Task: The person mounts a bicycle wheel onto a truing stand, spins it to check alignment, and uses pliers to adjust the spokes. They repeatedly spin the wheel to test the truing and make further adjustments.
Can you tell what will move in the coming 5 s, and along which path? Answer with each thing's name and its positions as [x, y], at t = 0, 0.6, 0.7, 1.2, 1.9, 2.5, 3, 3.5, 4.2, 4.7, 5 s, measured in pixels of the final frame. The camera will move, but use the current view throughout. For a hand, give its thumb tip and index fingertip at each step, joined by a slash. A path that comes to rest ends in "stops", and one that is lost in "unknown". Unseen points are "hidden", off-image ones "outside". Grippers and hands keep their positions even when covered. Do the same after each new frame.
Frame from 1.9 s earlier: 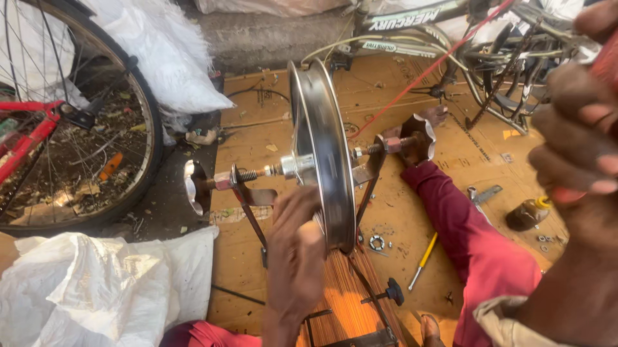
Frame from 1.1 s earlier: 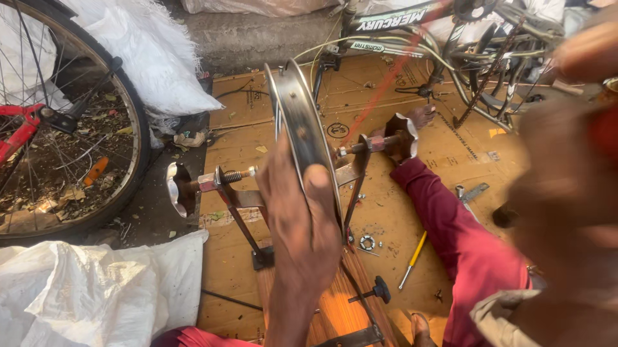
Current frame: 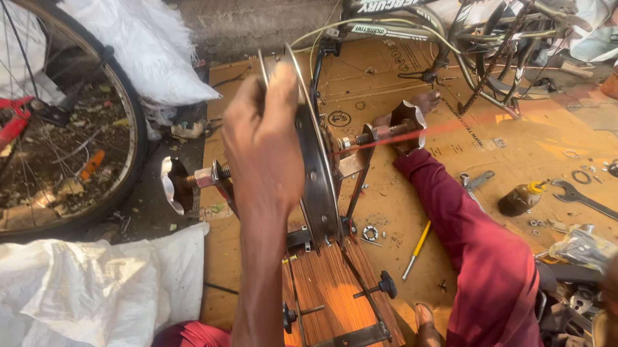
small steel bicycle wheel: [305, 149] [303, 149] [304, 148] [305, 146] [308, 148] [319, 151] [311, 154] [314, 162] [309, 151] stops
red-handled pliers: [468, 228] [427, 274] [421, 278] [401, 233] stops
red string: [425, 133] [338, 168] [338, 168] [338, 168] [364, 213] [379, 149] [432, 135] [491, 118] [479, 82] hidden hidden
left hand: [276, 72]/[298, 105] [265, 47]/[290, 78] [267, 46]/[292, 79] [270, 46]/[286, 69] [274, 51]/[296, 86] [285, 58]/[301, 101] [278, 61]/[285, 86] [297, 110]/[305, 131] [333, 235]/[321, 207] [335, 239]/[321, 212] [338, 244]/[322, 223]
right hand: [389, 113]/[382, 97] [430, 285]/[418, 269] [424, 287]/[417, 274] [377, 214]/[381, 192] [395, 237]/[380, 250] [413, 62]/[408, 110] [384, 82]/[370, 99] [491, 84]/[476, 87] [501, 77]/[504, 76] unknown

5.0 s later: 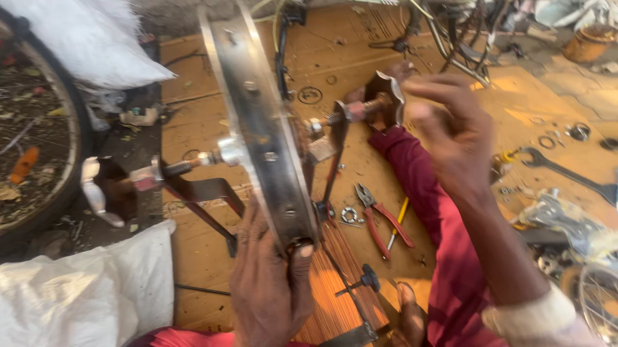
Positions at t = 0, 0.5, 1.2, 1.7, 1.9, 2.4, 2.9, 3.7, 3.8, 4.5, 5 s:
small steel bicycle wheel: [263, 135] [253, 132] [250, 136] [261, 135] [262, 134] [265, 137] [260, 137] [264, 137] [260, 135] stops
flat metal file: [458, 153] [458, 153] [466, 156] [475, 99] [456, 139] [385, 172] [299, 173] [340, 191] [318, 189] [317, 201] [308, 179]
left hand: [307, 240]/[286, 217] [310, 247]/[270, 214] [197, 117]/[241, 127] [212, 90]/[232, 122] [214, 90]/[233, 129] [222, 102]/[235, 153] [227, 109]/[241, 151] [199, 65]/[222, 129] [198, 80]/[220, 117] [192, 59]/[201, 80] [210, 75]/[228, 139]
right hand: [417, 112]/[415, 101] [430, 165]/[428, 160] [431, 145]/[452, 145] [458, 101]/[467, 101] [434, 145]/[442, 135] [376, 202]/[375, 194] [320, 220]/[309, 130] [364, 262]/[362, 203] [344, 258]/[338, 204] [349, 263]/[340, 221] [335, 256]/[324, 203]

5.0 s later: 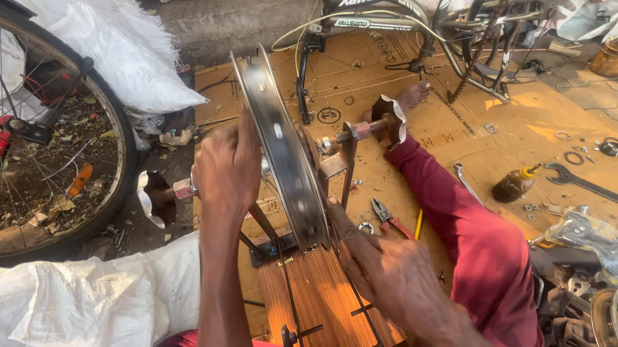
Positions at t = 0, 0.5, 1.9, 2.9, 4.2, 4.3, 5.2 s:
flat metal file: [321, 188] [337, 222] [377, 193] [366, 262] stops
left hand: [244, 104]/[256, 155] [233, 95]/[247, 127] [251, 106]/[251, 150] [249, 96]/[249, 149] [246, 115]/[248, 133] [244, 116]/[247, 133] [243, 117]/[241, 120]
right hand: [348, 260]/[337, 211] [357, 261]/[346, 222] [385, 242]/[387, 201] [318, 167]/[313, 151] [332, 200]/[335, 206] [383, 200]/[386, 206] [330, 156]/[326, 157]

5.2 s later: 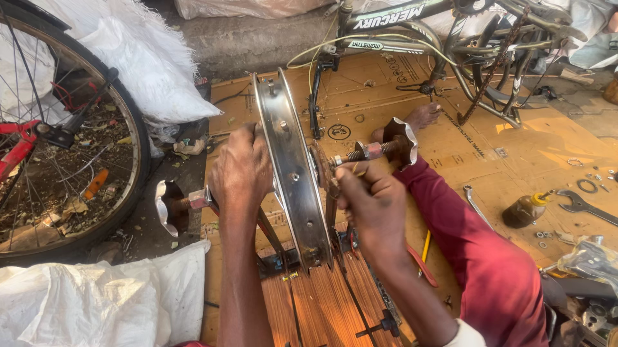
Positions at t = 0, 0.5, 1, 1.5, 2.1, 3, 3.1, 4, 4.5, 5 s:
small steel bicycle wheel: [293, 171] [293, 171] [297, 168] [300, 167] [299, 170] [299, 170] [299, 170] [301, 174] [303, 164] [301, 165]
left hand: [259, 134]/[258, 136] [262, 131]/[259, 137] [259, 120]/[260, 140] [256, 120]/[261, 138] [237, 122]/[244, 120] [157, 150]/[186, 177] [171, 145]/[188, 180] [283, 259]/[284, 224] [304, 226]/[300, 230] [295, 222]/[301, 220]
right hand: [343, 175]/[339, 176] [364, 155]/[355, 143] [340, 149]/[343, 142] [339, 54]/[338, 24] [377, 117]/[366, 103] [389, 114]/[379, 124] [388, 114]/[379, 124] [386, 118]/[379, 125] [393, 152]/[401, 126] [367, 245]/[364, 232]

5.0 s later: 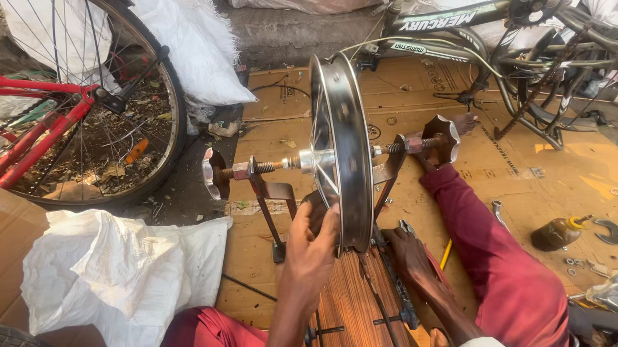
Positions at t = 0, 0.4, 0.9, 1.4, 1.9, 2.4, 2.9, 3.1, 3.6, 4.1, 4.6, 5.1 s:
round silver spoke wrench: [399, 242] [406, 237] [416, 229] [420, 198] [414, 192] [411, 191] [403, 187] [405, 185] [407, 187] [429, 118] [410, 116] [410, 116]
left hand: [331, 206]/[334, 206] [320, 207]/[333, 206] [312, 216]/[319, 214] [356, 223]/[333, 196] [359, 197]/[353, 178] [358, 192]/[356, 167] [358, 187]/[358, 161] [362, 184]/[354, 163] [356, 189]/[352, 162] [345, 179]/[347, 165] [338, 156]/[343, 138] [344, 171]/[342, 140]
right hand: [388, 246]/[386, 232] [396, 245]/[388, 238] [417, 231]/[413, 225] [410, 219]/[424, 199] [397, 214]/[417, 176] [395, 211]/[416, 174] [382, 206]/[405, 167] [385, 206]/[405, 168] [388, 207]/[406, 174] [407, 139]/[428, 128] [395, 134]/[411, 122] [394, 134]/[410, 122]

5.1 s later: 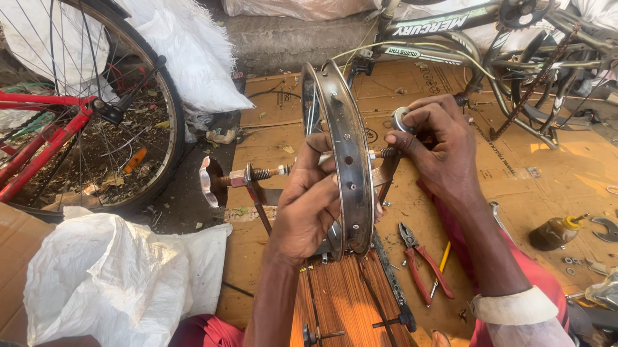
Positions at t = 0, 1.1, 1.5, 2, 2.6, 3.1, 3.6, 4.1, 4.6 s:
left hand: [340, 176]/[338, 145] [340, 169]/[338, 146] [341, 179]/[334, 144] [345, 175]/[340, 135] [343, 188]/[342, 143] [343, 179]/[325, 142] [354, 184]/[345, 167] [351, 188]/[348, 159] [309, 169]/[305, 141]

